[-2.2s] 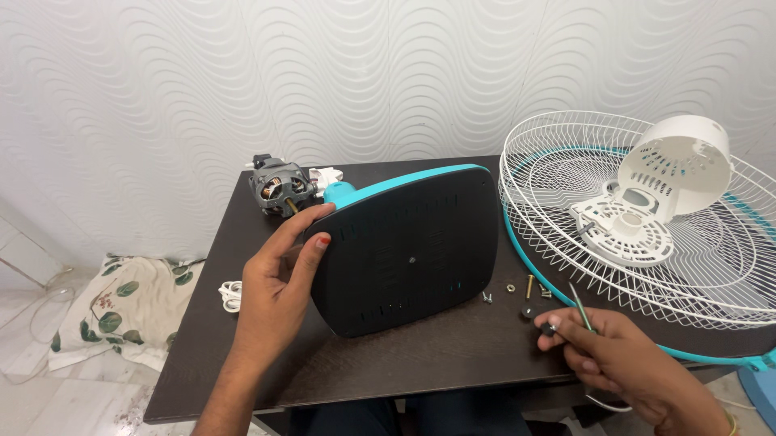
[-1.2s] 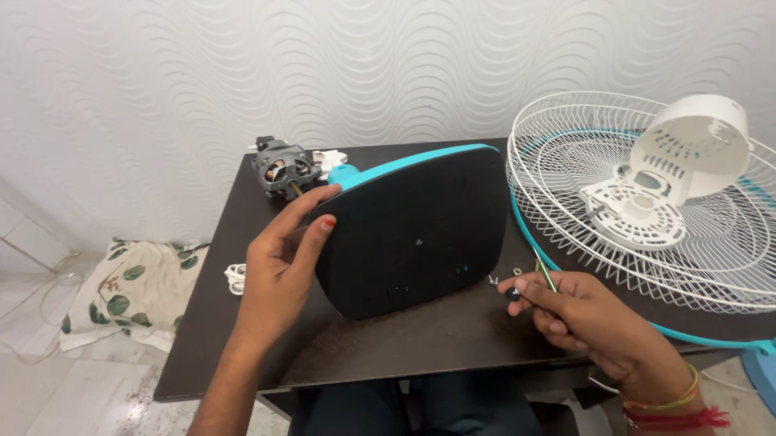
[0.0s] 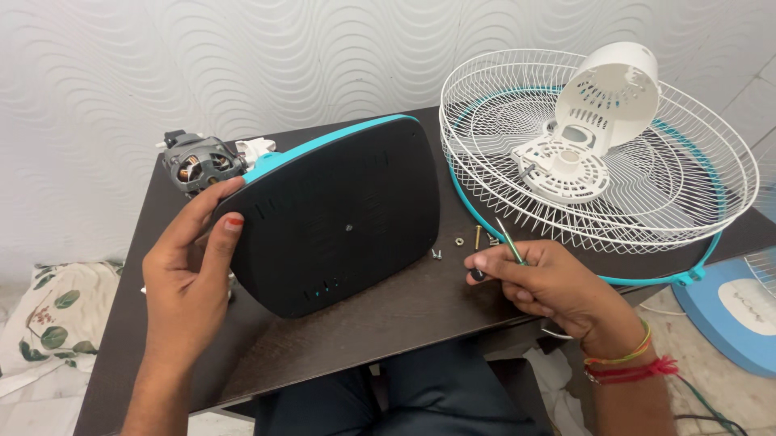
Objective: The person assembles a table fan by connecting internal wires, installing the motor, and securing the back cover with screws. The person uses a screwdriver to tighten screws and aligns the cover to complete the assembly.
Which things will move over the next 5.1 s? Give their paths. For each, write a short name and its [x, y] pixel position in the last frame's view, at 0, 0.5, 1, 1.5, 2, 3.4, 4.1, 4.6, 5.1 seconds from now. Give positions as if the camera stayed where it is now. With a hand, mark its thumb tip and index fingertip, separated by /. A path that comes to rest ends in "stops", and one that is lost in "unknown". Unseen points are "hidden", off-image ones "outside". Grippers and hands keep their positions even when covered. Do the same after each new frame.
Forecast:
green screwdriver: [515, 251] [519, 247] [516, 247] [516, 243] [489, 234] [321, 269] [339, 237] [341, 242] [335, 230]
black rubber foot: [477, 274] [481, 264] [473, 263] [474, 260] [440, 250] [260, 246] [247, 220] [241, 215] [240, 213]
small silver screw: hidden hidden hidden hidden hidden [264, 247] [272, 232] [263, 239] [261, 225]
left hand: [237, 218]/[239, 182] [239, 221]/[240, 183] [238, 221]/[239, 184] [233, 218]/[216, 170] [386, 268]/[372, 244] [263, 262]/[250, 231] [248, 236]/[237, 210] [242, 230]/[230, 202] [240, 230]/[229, 203]
right hand: [484, 260]/[473, 271] [488, 255]/[475, 260] [486, 252]/[468, 263] [486, 250]/[467, 261] [454, 238]/[438, 247] [271, 248]/[279, 232] [281, 242]/[281, 234] [274, 254]/[270, 235] [276, 234]/[275, 219]

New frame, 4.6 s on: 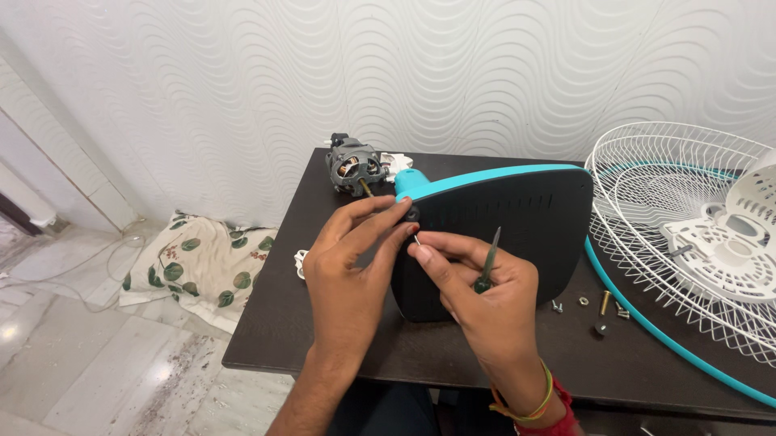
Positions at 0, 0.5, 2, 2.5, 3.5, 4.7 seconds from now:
teal fan base with black bottom cover: [495, 237] [494, 238] [486, 245] [490, 244] [495, 244] [506, 275]
green screwdriver: [489, 263] [486, 250] [451, 205] [452, 195] [470, 193] [541, 289]
left hand: [407, 228]/[406, 201] [406, 227]/[405, 202] [408, 232]/[400, 198] [410, 230]/[402, 183] [417, 226]/[423, 193] [455, 259]/[441, 216]
right hand: [426, 256]/[422, 238] [431, 239]/[430, 225] [411, 210]/[414, 172] [419, 219]/[420, 191] [433, 218]/[427, 204] [528, 296]/[534, 263]

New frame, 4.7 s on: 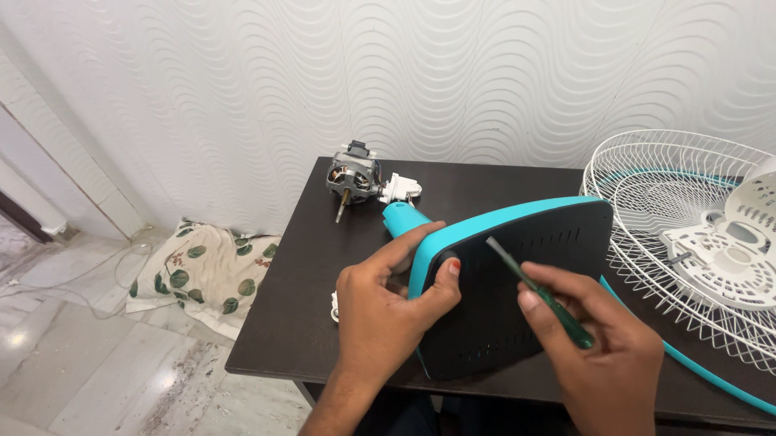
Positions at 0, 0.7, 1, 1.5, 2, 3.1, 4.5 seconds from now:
green screwdriver: [542, 294] [545, 355] [527, 355] [518, 347] [524, 341] [534, 322] [514, 333]
left hand: [456, 265]/[442, 223] [451, 279]/[454, 234] [447, 283]/[450, 240] [445, 284]/[450, 243] [443, 287]/[447, 244] [442, 285]/[454, 261] [435, 279]/[447, 256]
right hand: [529, 302]/[535, 269] [517, 354]/[532, 328] [507, 358]/[525, 329] [498, 344]/[509, 323] [504, 337]/[512, 316] [527, 329]/[547, 303] [529, 370]/[532, 304]

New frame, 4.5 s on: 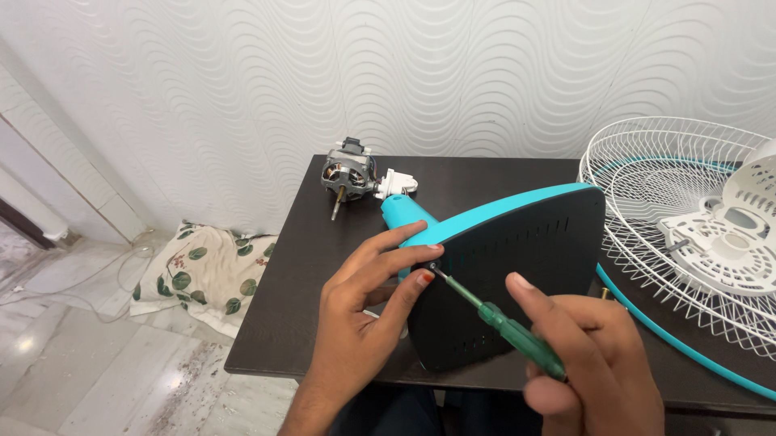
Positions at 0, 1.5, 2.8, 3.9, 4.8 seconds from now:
right hand: [520, 361]/[522, 295] [567, 383]/[548, 344] [575, 339]/[547, 312] [566, 393]/[550, 332] [562, 372]/[550, 310]

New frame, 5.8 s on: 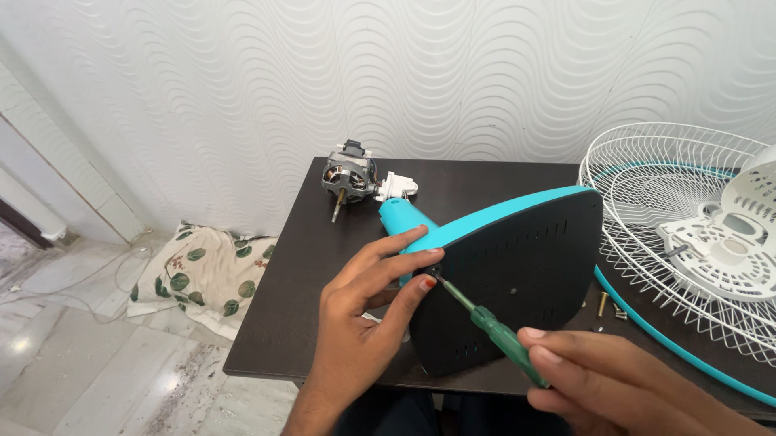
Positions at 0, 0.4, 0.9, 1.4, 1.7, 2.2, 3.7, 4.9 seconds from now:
green screwdriver: [495, 329] [491, 334] [499, 326] [495, 328] [491, 336] [499, 324] [510, 319] [504, 333]
right hand: [561, 411]/[545, 358] [526, 397]/[531, 350] [562, 403]/[538, 352] [570, 396]/[537, 342] [524, 377]/[516, 344] [540, 381]/[521, 323] [546, 362]/[545, 317] [509, 340]/[556, 357]

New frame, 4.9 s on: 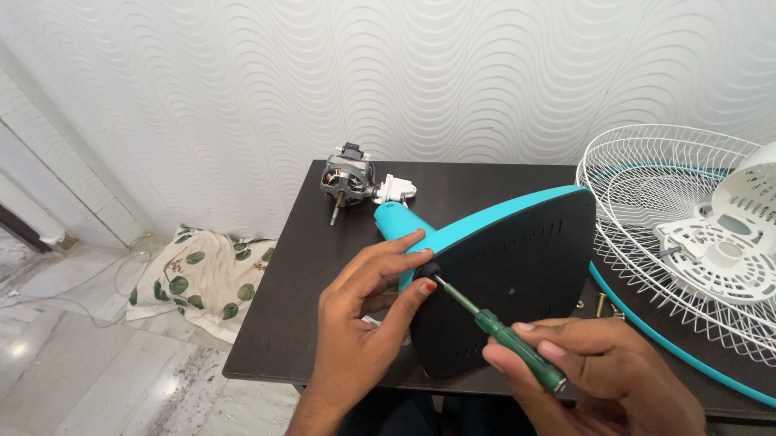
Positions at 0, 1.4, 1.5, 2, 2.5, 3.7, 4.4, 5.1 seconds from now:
teal fan base with black bottom cover: [500, 276] [497, 271] [497, 271] [483, 281] [484, 281] [479, 281] [478, 279] [473, 283]
green screwdriver: [501, 333] [496, 316] [501, 320] [494, 303] [479, 278] [481, 287] [486, 297] [504, 304]
black rubber foot: [429, 270] [431, 271] [432, 271] [430, 258] [434, 254] [429, 257] [431, 256] [424, 264]
left hand: [428, 282]/[429, 254] [465, 296]/[420, 243] [469, 294]/[422, 242] [459, 291]/[425, 234] [467, 282]/[436, 229] [458, 287]/[429, 233] [464, 283]/[434, 238] [455, 292]/[416, 237]
right hand: [506, 339]/[551, 356] [488, 331]/[486, 298] [488, 328]/[486, 305] [492, 324]/[489, 278] [497, 307]/[495, 281] [492, 316]/[478, 279] [484, 307]/[472, 277] [479, 304]/[478, 296]

